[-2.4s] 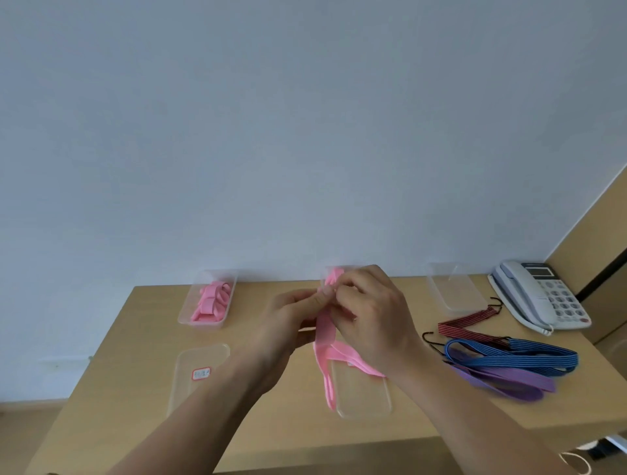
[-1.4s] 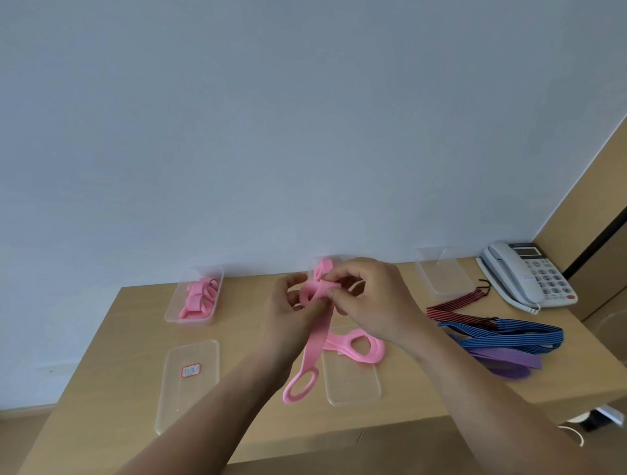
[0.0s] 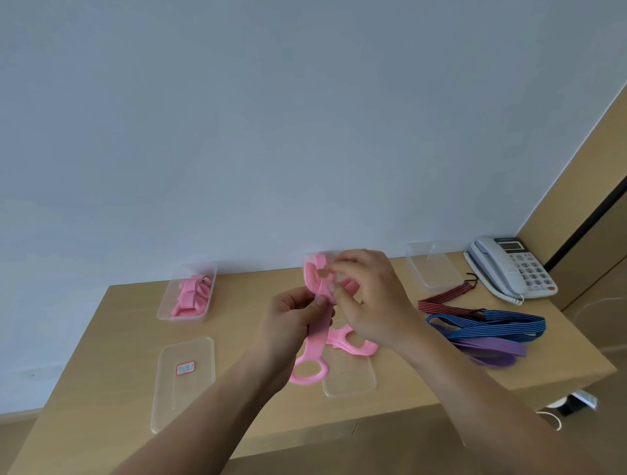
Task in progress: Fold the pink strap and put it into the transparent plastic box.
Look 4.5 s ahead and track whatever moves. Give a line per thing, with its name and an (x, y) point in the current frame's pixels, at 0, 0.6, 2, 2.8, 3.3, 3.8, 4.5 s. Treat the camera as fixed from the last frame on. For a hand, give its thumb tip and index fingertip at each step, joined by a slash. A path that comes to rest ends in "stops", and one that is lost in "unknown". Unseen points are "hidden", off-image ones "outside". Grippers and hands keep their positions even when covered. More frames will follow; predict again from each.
pink strap with ring handles: (318, 318) (327, 331) (324, 330) (326, 328) (319, 317) (279, 339) (298, 319)
left hand: (327, 297)/(338, 297) (334, 293)/(341, 308) (328, 302)/(336, 311) (329, 320)/(340, 306) (314, 303)/(328, 310) (271, 298)/(296, 316) (295, 279)/(306, 303)
right hand: (333, 281)/(326, 269) (338, 292)/(336, 287) (337, 294)/(332, 285) (335, 306)/(327, 294) (321, 303)/(315, 287) (291, 327)/(284, 326) (307, 330)/(312, 316)

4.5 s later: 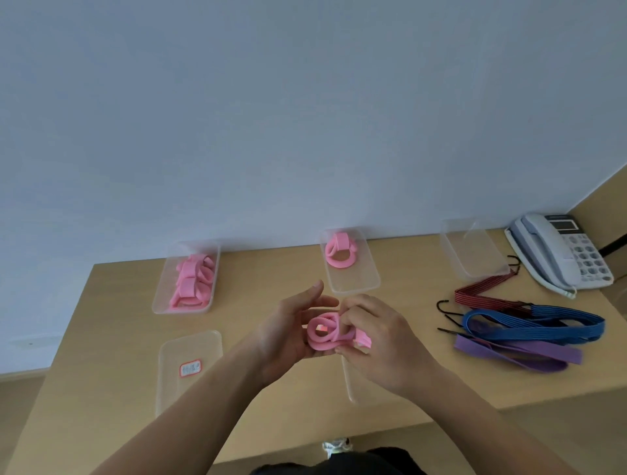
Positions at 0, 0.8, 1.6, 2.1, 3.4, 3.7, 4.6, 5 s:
pink strap with ring handles: (327, 331) (347, 242) (356, 270) stops
pink strap with ring handles: (362, 338) (362, 338) (362, 331) (379, 298) (380, 332) (410, 331) (403, 332) (396, 341)
left hand: (325, 286)/(335, 307) (328, 277)/(325, 275) (340, 326)/(337, 307) (384, 293)/(382, 301) (397, 282)/(413, 283) (434, 286)/(442, 288) (399, 282)/(413, 286) (397, 295)/(420, 297)
right hand: (340, 348)/(348, 335) (348, 270)/(345, 257) (395, 320)/(395, 315) (428, 238)/(420, 197) (404, 278)/(407, 280) (427, 278)/(430, 282) (429, 293)/(428, 300) (413, 297)/(403, 281)

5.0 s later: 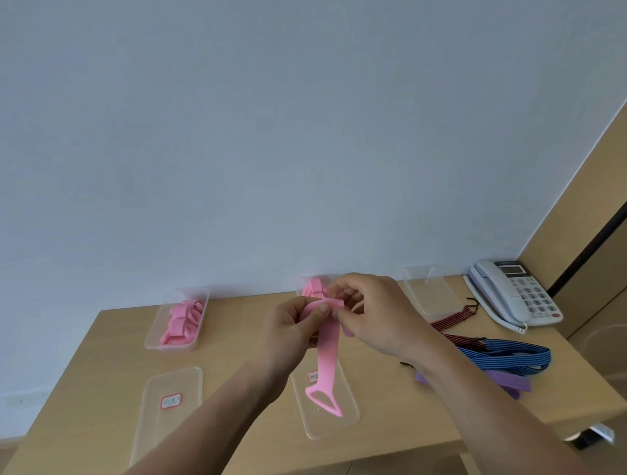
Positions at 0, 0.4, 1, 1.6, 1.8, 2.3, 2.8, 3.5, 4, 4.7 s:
pink strap with ring handles: (328, 345) (330, 339) (321, 347) (327, 352) (331, 351) (326, 360) (314, 367) (295, 361) (265, 380) (291, 346)
left hand: (324, 305)/(340, 306) (336, 314)/(345, 325) (330, 307)/(343, 314) (333, 321)/(346, 329) (342, 320)/(348, 336) (336, 323)/(347, 333) (318, 346)/(316, 317) (298, 337)/(309, 357) (269, 354)/(283, 372) (293, 320)/(305, 343)
right hand: (334, 305)/(326, 293) (343, 301)/(334, 291) (341, 306)/(334, 300) (341, 311)/(338, 321) (346, 313)/(345, 327) (337, 324)/(338, 321) (329, 330)/(314, 324) (307, 333)/(301, 320) (293, 348)/(282, 329) (299, 329)/(294, 320)

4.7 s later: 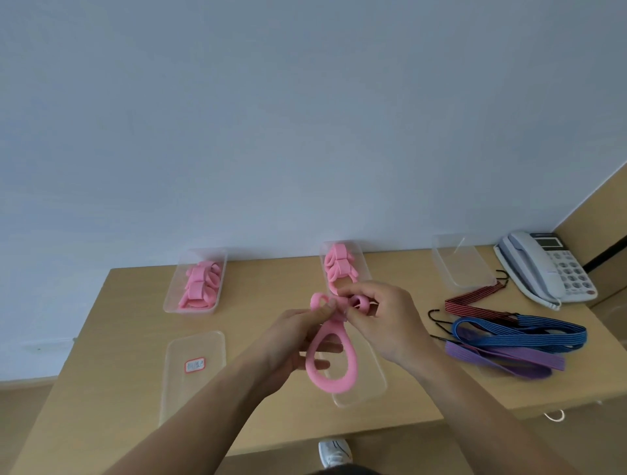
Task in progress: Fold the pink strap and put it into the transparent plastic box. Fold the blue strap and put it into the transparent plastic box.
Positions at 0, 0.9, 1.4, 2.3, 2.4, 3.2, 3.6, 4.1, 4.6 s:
pink strap with ring handles: (334, 325) (352, 303) (347, 291) (341, 281) (340, 283) (348, 283) stops
left hand: (340, 298)/(346, 320) (357, 268)/(363, 287) (347, 256)/(354, 272) (323, 287)/(325, 286) (323, 287)/(325, 288) (366, 313)/(361, 303) (456, 361)/(449, 346) (513, 348)/(502, 330) (492, 339)/(481, 315)
right hand: (341, 306)/(336, 296) (364, 298)/(353, 286) (353, 307)/(351, 288) (355, 286)/(351, 282) (355, 285)/(349, 283) (386, 328)/(383, 311) (508, 397)/(506, 372) (550, 350)/(537, 313) (554, 330)/(543, 316)

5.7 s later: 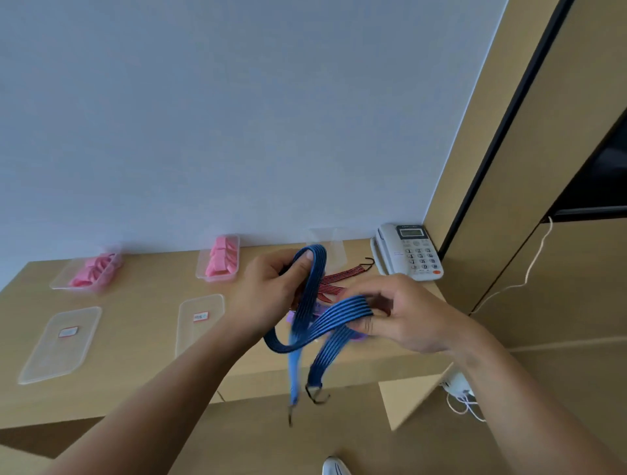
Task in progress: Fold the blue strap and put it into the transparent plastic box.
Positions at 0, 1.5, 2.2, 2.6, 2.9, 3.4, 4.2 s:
blue striped strap with hooks: (309, 328) (382, 376) (397, 370) (407, 372) (417, 381) (410, 370) (403, 362)
left hand: (312, 250)/(319, 279) (337, 340)/(370, 298) (405, 312)/(414, 280) (451, 323)/(442, 331) (457, 339)/(453, 348) (434, 327)/(444, 330) (401, 311)/(423, 328)
right hand: (342, 317)/(333, 310) (351, 326)/(345, 342) (448, 290)/(431, 266) (454, 261)/(457, 274) (462, 269)/(450, 278) (430, 301)/(431, 298) (424, 312)/(427, 303)

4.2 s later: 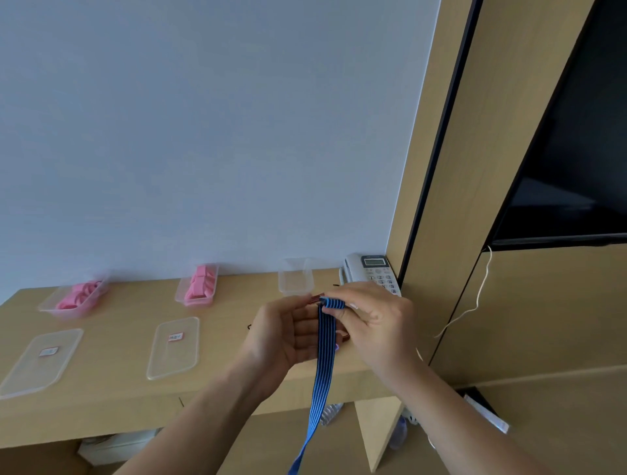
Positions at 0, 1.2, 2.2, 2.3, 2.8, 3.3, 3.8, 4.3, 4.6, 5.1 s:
left hand: (315, 300)/(336, 316) (319, 300)/(328, 306) (314, 291)/(332, 304) (319, 296)/(333, 305) (318, 304)/(338, 308) (320, 303)/(337, 318) (319, 303)/(340, 319) (319, 297)/(335, 308) (318, 305)/(335, 309) (325, 303)/(340, 317)
right hand: (334, 301)/(331, 291) (331, 319)/(326, 298) (330, 322)/(327, 312) (329, 324)/(323, 313) (321, 316)/(324, 277) (327, 310)/(324, 287) (334, 302)/(336, 280) (323, 327)/(324, 309) (326, 314)/(326, 294) (333, 312)/(330, 284)

